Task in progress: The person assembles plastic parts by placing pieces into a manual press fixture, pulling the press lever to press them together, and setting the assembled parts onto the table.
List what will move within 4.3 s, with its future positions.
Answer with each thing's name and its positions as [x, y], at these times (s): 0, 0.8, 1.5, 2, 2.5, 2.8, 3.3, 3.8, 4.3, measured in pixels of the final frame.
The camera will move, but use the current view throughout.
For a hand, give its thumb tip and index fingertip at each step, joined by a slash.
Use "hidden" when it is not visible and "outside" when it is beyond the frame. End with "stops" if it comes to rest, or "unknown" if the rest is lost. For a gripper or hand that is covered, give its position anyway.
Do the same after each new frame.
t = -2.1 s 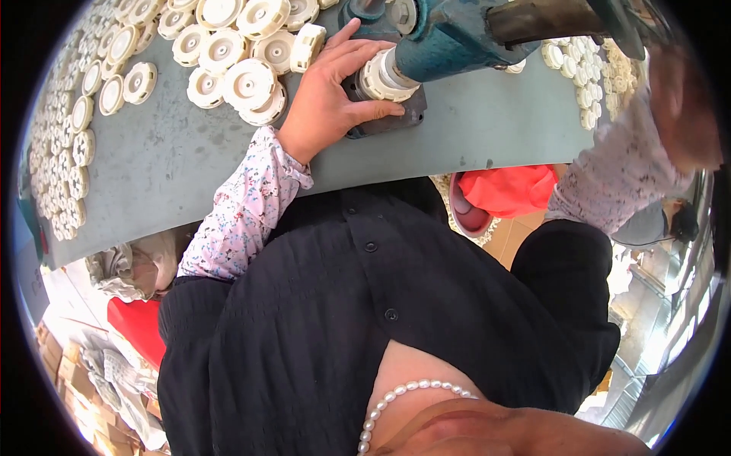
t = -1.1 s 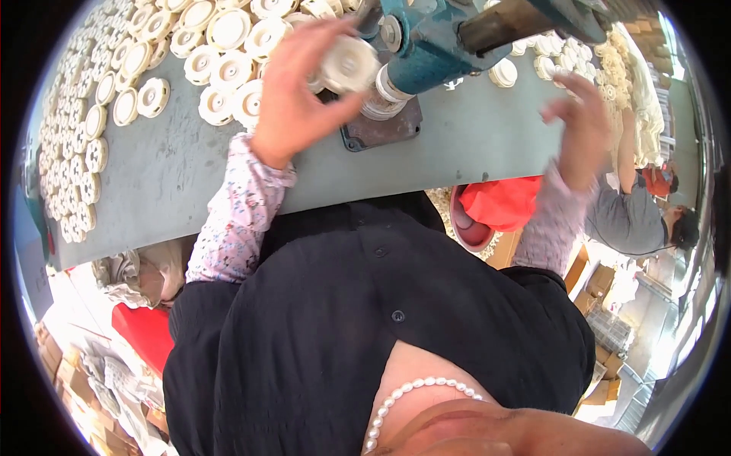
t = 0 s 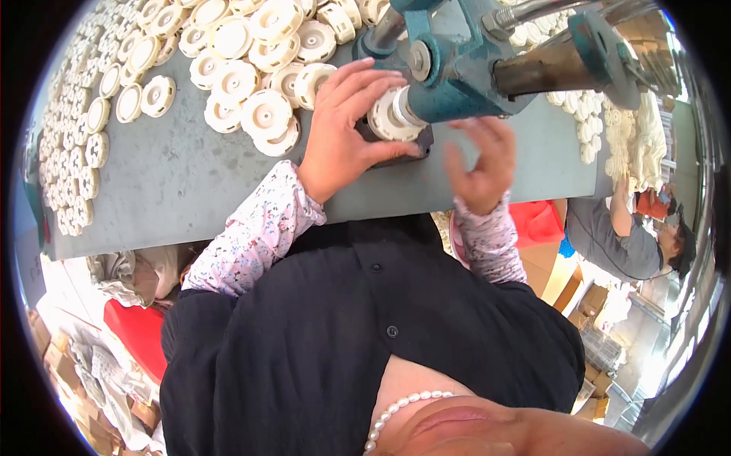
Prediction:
metal press lever with red knob: [543, 9] [557, 73] [558, 170] [556, 166] [552, 171] [550, 170] [547, 172] [490, 142] [508, 14]
round white plastic cap: [393, 115] [396, 112] [399, 109] [395, 112] [398, 113] [398, 110] [399, 111] [377, 121] [314, 32]
round white plastic cap: hidden hidden hidden hidden hidden hidden hidden [499, 73] [484, 74]
left hand: [412, 149]/[405, 84] [405, 146]/[409, 85] [392, 146]/[410, 86] [403, 144]/[403, 83] [387, 142]/[411, 86] [396, 141]/[393, 81] [403, 145]/[400, 85] [391, 141]/[388, 89] [332, 68]/[306, 1]

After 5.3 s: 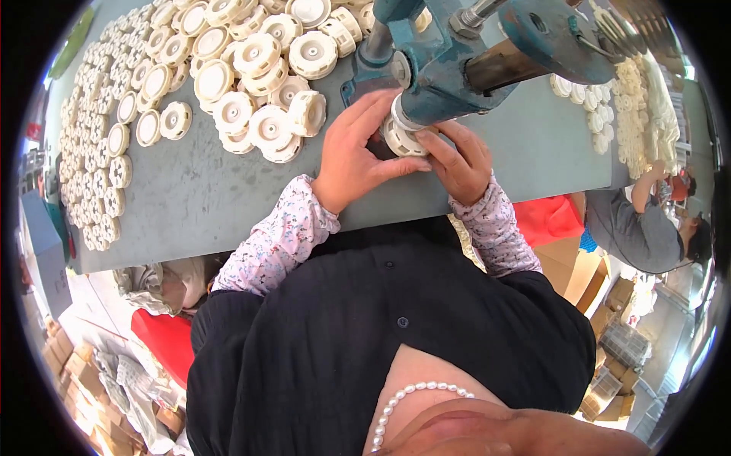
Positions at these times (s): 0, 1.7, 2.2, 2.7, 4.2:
metal press lever with red knob: [489, 6] hidden [490, 135] outside outside
round white plastic cap: [405, 135] [400, 118] [389, 118] hidden hidden
left hand: [423, 169]/[404, 95] [409, 143]/[397, 87] [398, 142]/[389, 93] [284, 56]/[259, 12] [320, 9]/outside

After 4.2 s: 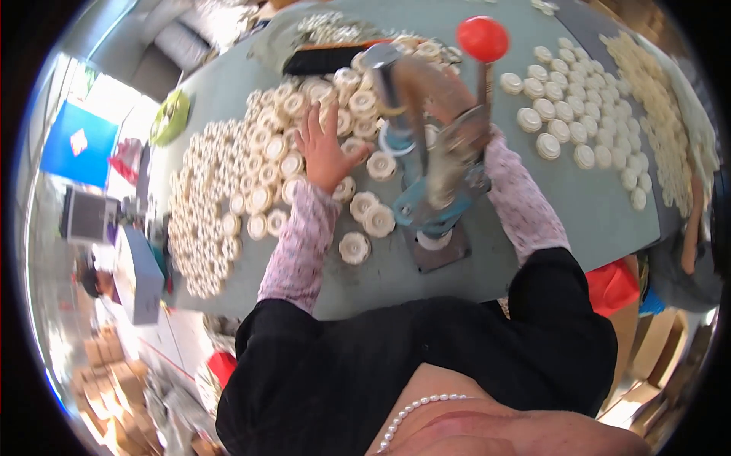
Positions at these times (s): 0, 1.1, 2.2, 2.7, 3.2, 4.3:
metal press lever with red knob: [485, 91] [485, 91] hidden hidden hidden [466, 106]
round white plastic cap: hidden [509, 177] [441, 241] [435, 225] [435, 225] hidden
left hand: [377, 150]/[339, 101] [451, 250]/[435, 212] [439, 268]/[424, 196] [444, 247]/[435, 206] [429, 246]/[438, 204] [381, 212]/[362, 177]
right hand: [438, 111]/[452, 75] [500, 187]/[516, 160] [460, 249]/[446, 241] [540, 118]/[555, 105] unknown

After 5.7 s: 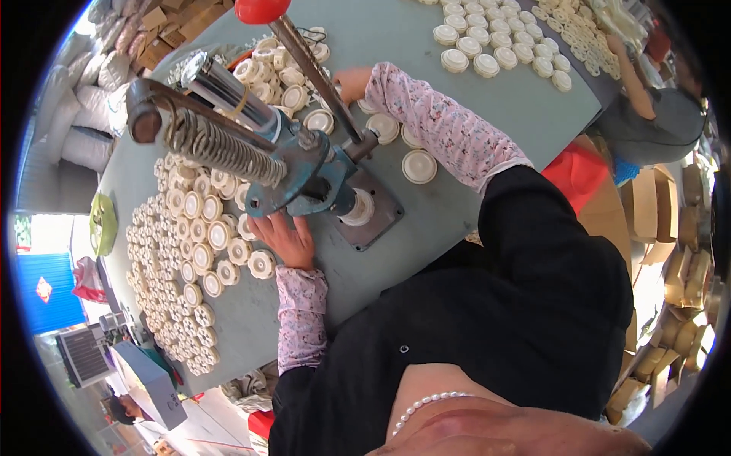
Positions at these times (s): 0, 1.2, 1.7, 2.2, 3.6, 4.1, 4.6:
metal press lever with red knob: [311, 71] hidden [405, 115] [402, 169] hidden hidden [331, 189]
round white plastic cap: [419, 166] [370, 190] [367, 187] [365, 188] hidden hidden hidden
round white plastic cap: [383, 128] [383, 128] [383, 128] [383, 128] [385, 169] [384, 171] [380, 172]
left hand: [296, 209]/[276, 195] [379, 214]/[343, 183] [374, 204]/[339, 179] [377, 209]/[340, 180] [375, 209]/[340, 180] [377, 212]/[345, 176] [374, 207]/[340, 179]
right hand: [330, 109]/[336, 93] [401, 122]/[395, 107] [566, 154]/[555, 136] [408, 232]/[418, 227] [425, 62]/[417, 47] [331, 76]/[329, 90] [518, 257]/[522, 223]

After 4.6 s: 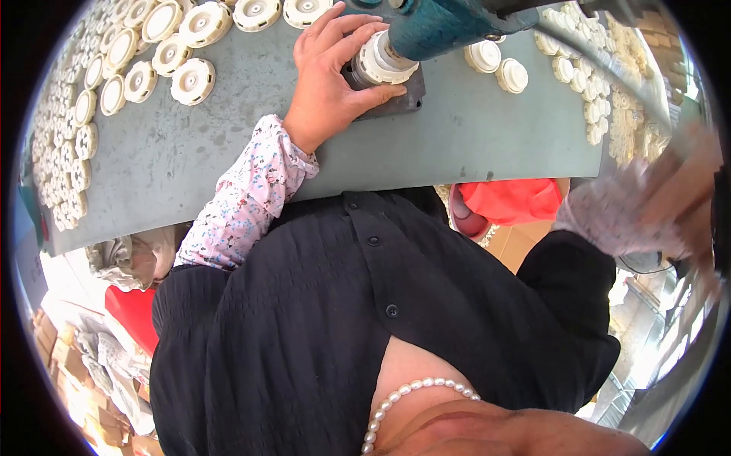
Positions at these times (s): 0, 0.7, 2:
round white plastic cap: [386, 59] [328, 6] hidden
round white plastic cap: [512, 75] [512, 75] [398, 57]
left hand: [394, 89]/[389, 31] [351, 31]/outside [409, 85]/[393, 31]
right hand: [633, 299]/[636, 268] [567, 86]/[562, 71] [624, 68]/[640, 62]

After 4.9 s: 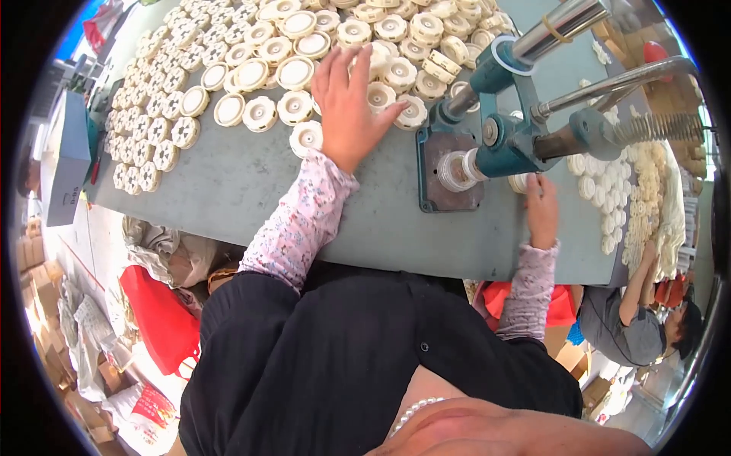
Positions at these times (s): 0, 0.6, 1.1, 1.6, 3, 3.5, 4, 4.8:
metal press lever with red knob: [605, 87] [605, 87] [613, 124] [616, 178] hidden hidden [623, 174] [596, 200]
round white plastic cap: [522, 180] [478, 186] [464, 167] [460, 168] hidden hidden hidden hidden
round white plastic cap: hidden hidden hidden hidden [472, 177] [460, 163] stops
left hand: [402, 102]/[383, 59] [462, 211]/[464, 150] [462, 191]/[467, 144] [452, 189]/[468, 147] [470, 198]/[469, 148] [456, 186]/[464, 142] [459, 186]/[462, 142] [437, 180]/[457, 148]
right hand: [533, 179]/[539, 175] [479, 201]/[479, 189] [586, 168]/[587, 157] [632, 312]/[619, 294] [480, 197]/[479, 183] [669, 130]/[664, 110] [698, 245]/[654, 236] [625, 301]/[610, 292]

